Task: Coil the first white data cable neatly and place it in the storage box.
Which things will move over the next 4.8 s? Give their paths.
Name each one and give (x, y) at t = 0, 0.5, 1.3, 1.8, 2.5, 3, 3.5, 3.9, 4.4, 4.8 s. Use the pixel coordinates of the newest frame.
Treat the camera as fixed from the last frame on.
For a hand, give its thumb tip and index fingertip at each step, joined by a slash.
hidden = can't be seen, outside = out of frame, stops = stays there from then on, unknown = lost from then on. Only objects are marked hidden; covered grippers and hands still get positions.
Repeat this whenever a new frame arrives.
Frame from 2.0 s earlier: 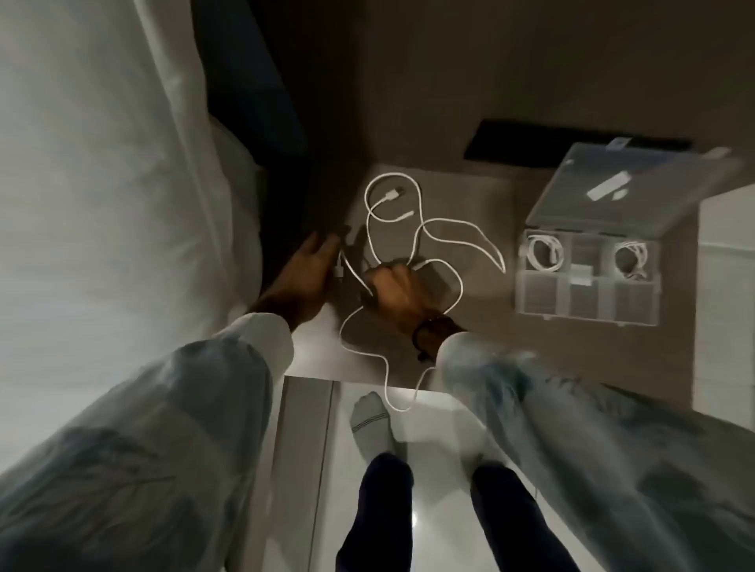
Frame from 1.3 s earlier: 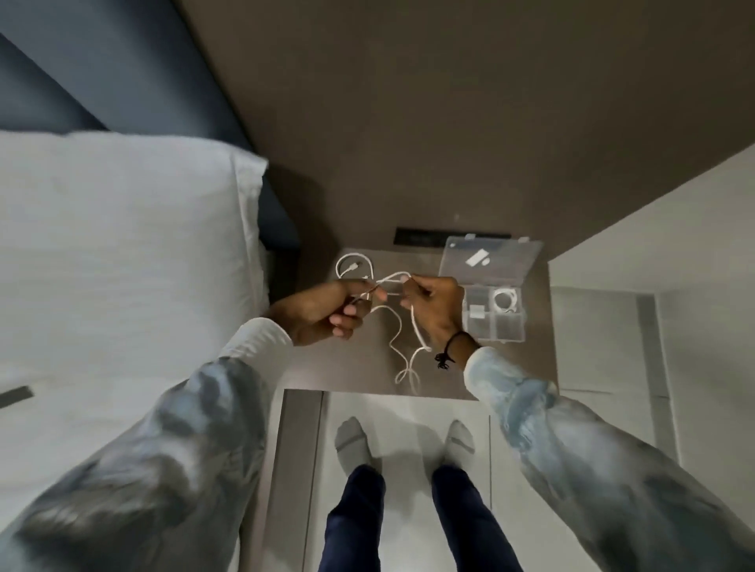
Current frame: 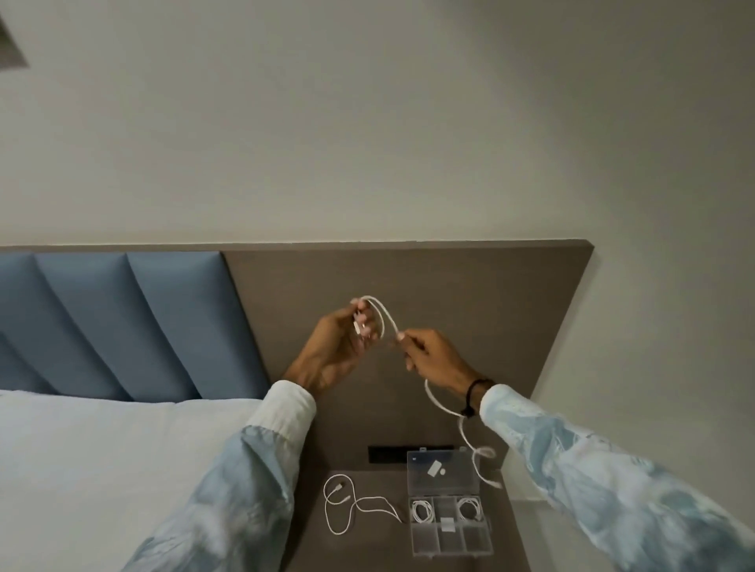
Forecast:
white data cable: (387, 323) (392, 347) (381, 342) (356, 312) (364, 327) (374, 354) (378, 379) (378, 389) (371, 395) (395, 377)
left hand: (364, 304)/(367, 309) (371, 340)/(365, 356) (370, 326)/(367, 344) (343, 292)/(358, 290) (355, 311)/(357, 324) (369, 318)/(382, 336) (374, 323)/(381, 380) (375, 336)/(380, 372) (372, 337)/(376, 377) (393, 370)/(389, 361)
right hand: (399, 334)/(392, 350) (394, 344)/(395, 350) (384, 341)/(386, 350) (382, 347)/(383, 360) (393, 338)/(401, 362) (380, 362)/(379, 371) (381, 363)/(383, 360) (382, 369)/(389, 366) (377, 377)/(386, 374) (403, 357)/(410, 362)

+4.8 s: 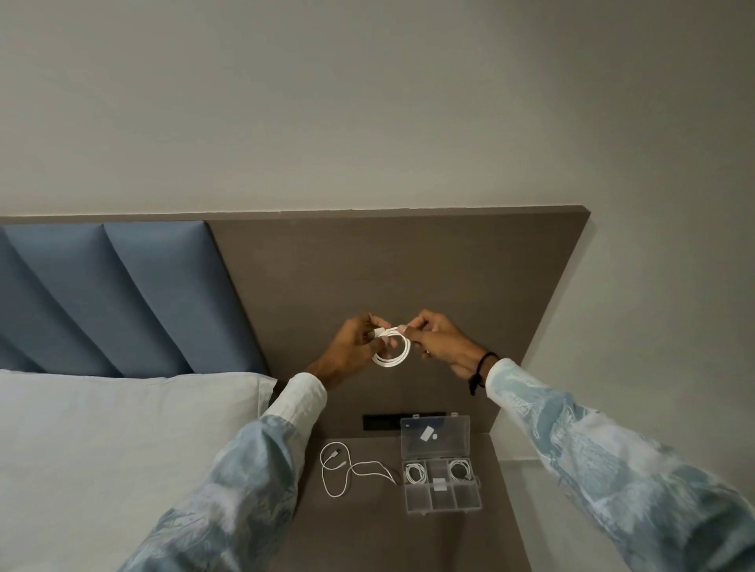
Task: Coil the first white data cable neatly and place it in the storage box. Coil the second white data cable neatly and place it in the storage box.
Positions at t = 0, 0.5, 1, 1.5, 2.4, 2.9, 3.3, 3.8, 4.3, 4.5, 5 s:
white data cable: (390, 347) (398, 345) (396, 340) (380, 333) (408, 381) (425, 470) (419, 495) stops
left hand: (388, 341)/(384, 331) (393, 335)/(395, 331) (392, 328)/(390, 319) (374, 326)/(381, 313) (400, 373)/(398, 366) (414, 463)/(416, 464) (409, 487)/(412, 487) (411, 488)/(412, 493) (407, 501)/(409, 498) (403, 508)/(404, 504) (326, 463)/(326, 459)
right hand: (399, 327)/(406, 332) (412, 336)/(406, 332) (401, 333)/(390, 325) (394, 346)/(401, 335) (417, 378)/(419, 371) (434, 468)/(437, 464) (428, 492)/(429, 488) (429, 495)/(427, 495) (428, 504)/(426, 502) (430, 495)/(427, 501) (349, 473)/(344, 471)

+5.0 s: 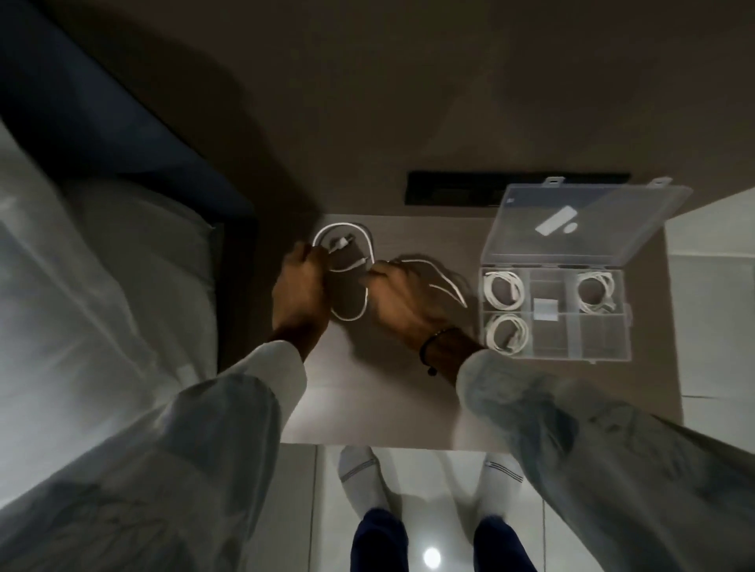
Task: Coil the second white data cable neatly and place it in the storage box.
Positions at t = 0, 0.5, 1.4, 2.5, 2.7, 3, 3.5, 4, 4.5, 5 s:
white data cable: (370, 267) (376, 285) hidden hidden hidden hidden hidden hidden hidden hidden
left hand: (325, 269)/(326, 258) (314, 330)/(330, 309) unknown
right hand: (376, 290)/(365, 282) (386, 320)/(387, 321) unknown

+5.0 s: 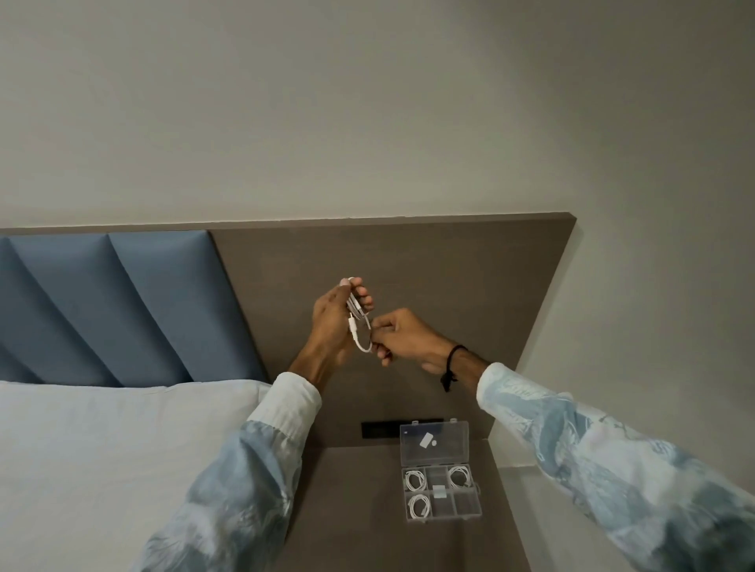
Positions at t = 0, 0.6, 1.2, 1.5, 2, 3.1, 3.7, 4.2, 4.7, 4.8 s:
white data cable: (359, 316) (367, 304) (362, 319) (370, 312) (366, 309) (377, 357) (394, 359) (384, 338) (355, 298) (348, 292)
left hand: (348, 281)/(364, 284) (364, 290)/(374, 305) (346, 305)/(366, 309) (355, 294)/(372, 299) (365, 288)/(374, 292) (382, 342)/(388, 347) (359, 322)/(362, 344) (367, 315)/(379, 334) (341, 269)/(354, 266) (341, 277)/(353, 276)
right hand: (373, 335)/(368, 345) (361, 328)/(358, 334) (366, 347)/(360, 352) (381, 321)/(386, 319) (371, 345)/(369, 338) (375, 335)/(374, 331) (413, 351)/(406, 349) (389, 348)/(396, 310) (364, 349)/(366, 351) (357, 348)/(361, 353)

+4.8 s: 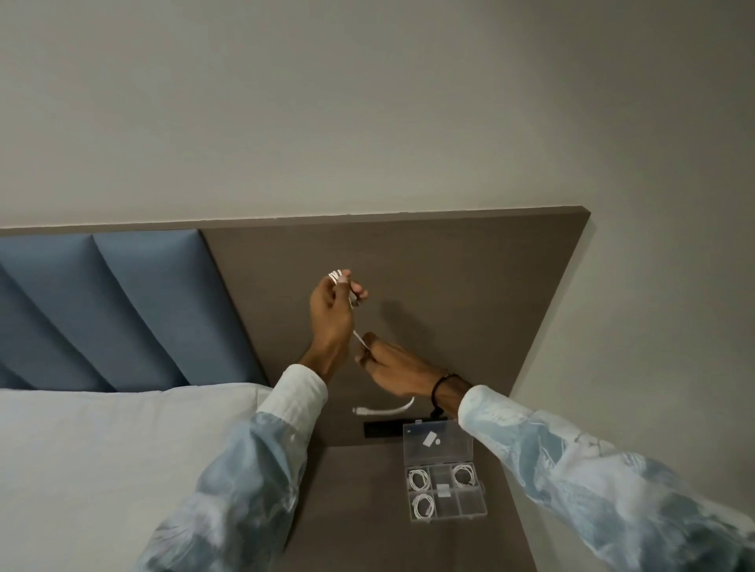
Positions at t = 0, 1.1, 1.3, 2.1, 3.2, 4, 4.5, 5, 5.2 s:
white data cable: (349, 295) (375, 319) (375, 339) (388, 344) (394, 339) (393, 334) (382, 342) (390, 383) (399, 404)
left hand: (342, 278)/(354, 278) (373, 311)/(379, 327) (375, 308)/(392, 342) (359, 299)/(364, 316) (382, 329)/(389, 324) (389, 324)/(385, 321) (381, 333)/(381, 327) (382, 374)/(385, 368) (392, 399)/(391, 393)
right hand: (360, 354)/(364, 359) (381, 338)/(377, 347) (373, 346)/(372, 345) (381, 322)/(383, 324) (410, 326)/(402, 323) (385, 345)/(399, 327) (397, 336)/(401, 342) (406, 385)/(407, 384) (415, 392)/(418, 393)

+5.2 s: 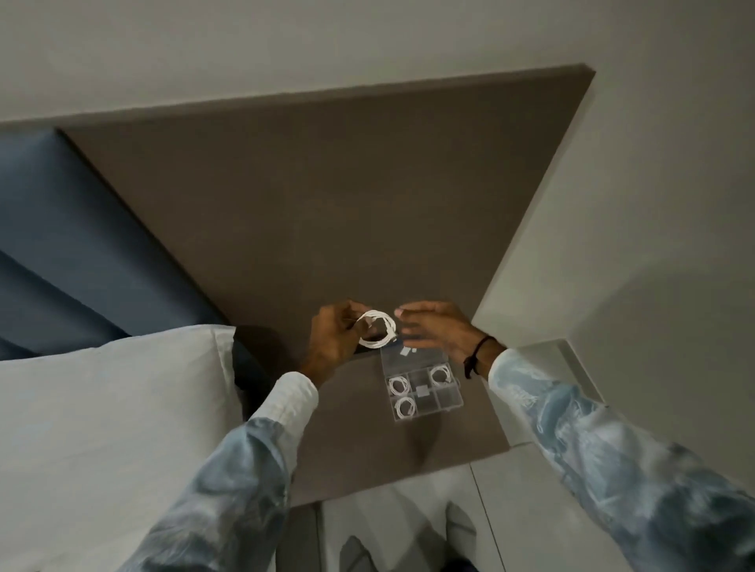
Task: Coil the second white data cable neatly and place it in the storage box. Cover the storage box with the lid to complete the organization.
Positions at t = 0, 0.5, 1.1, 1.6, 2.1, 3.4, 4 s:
white data cable: (376, 329) (428, 364) (449, 397) (449, 400) (446, 397) (444, 403) (444, 403)
left hand: (368, 324)/(367, 318) (418, 366)/(414, 360) (441, 395)/(441, 390) (437, 395)/(441, 396) (446, 400)/(443, 399) (399, 423)/(407, 399) (402, 414)/(405, 401)
right hand: (394, 315)/(396, 314) (441, 356)/(439, 354) (459, 394)/(457, 391) (455, 394)/(456, 393) (459, 398)/(456, 401) (450, 412)/(446, 396) (448, 414)/(450, 401)

